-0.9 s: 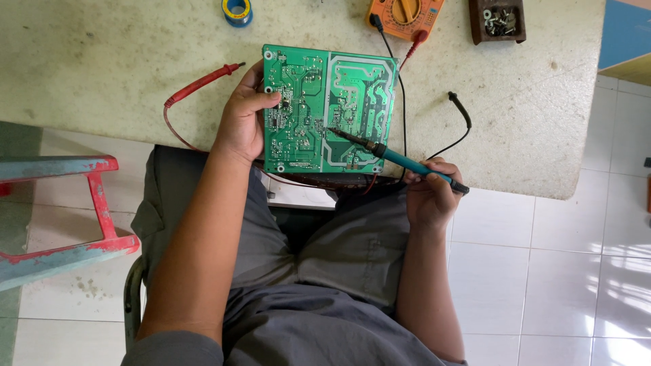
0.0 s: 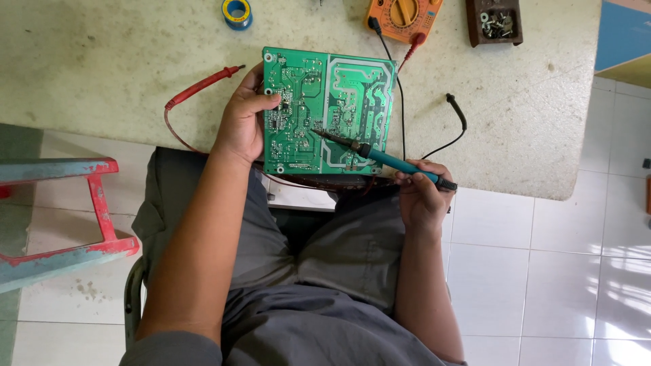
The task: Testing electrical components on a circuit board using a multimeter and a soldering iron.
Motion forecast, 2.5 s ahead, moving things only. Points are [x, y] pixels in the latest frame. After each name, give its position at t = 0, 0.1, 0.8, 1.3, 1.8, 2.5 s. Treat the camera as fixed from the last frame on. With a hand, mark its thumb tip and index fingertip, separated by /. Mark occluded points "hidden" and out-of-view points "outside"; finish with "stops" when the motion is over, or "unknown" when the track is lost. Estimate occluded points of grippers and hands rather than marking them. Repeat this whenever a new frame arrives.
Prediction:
teal soldering iron: [386, 159] [385, 159] [384, 159] [384, 158] [569, 118] [604, 17]
green circuit board: [327, 113] [326, 113] [327, 113] [327, 113] [326, 111] [321, 86]
left hand: [279, 99]/[277, 62] [279, 98]/[277, 62] [279, 99]/[277, 61] [279, 99]/[277, 61] [281, 89]/[279, 53] [284, 43]/[291, 41]
right hand: [415, 176]/[422, 170] [415, 175]/[421, 169] [415, 176]/[420, 170] [415, 176]/[422, 171] [596, 144]/[604, 147] [629, 41]/[617, 50]

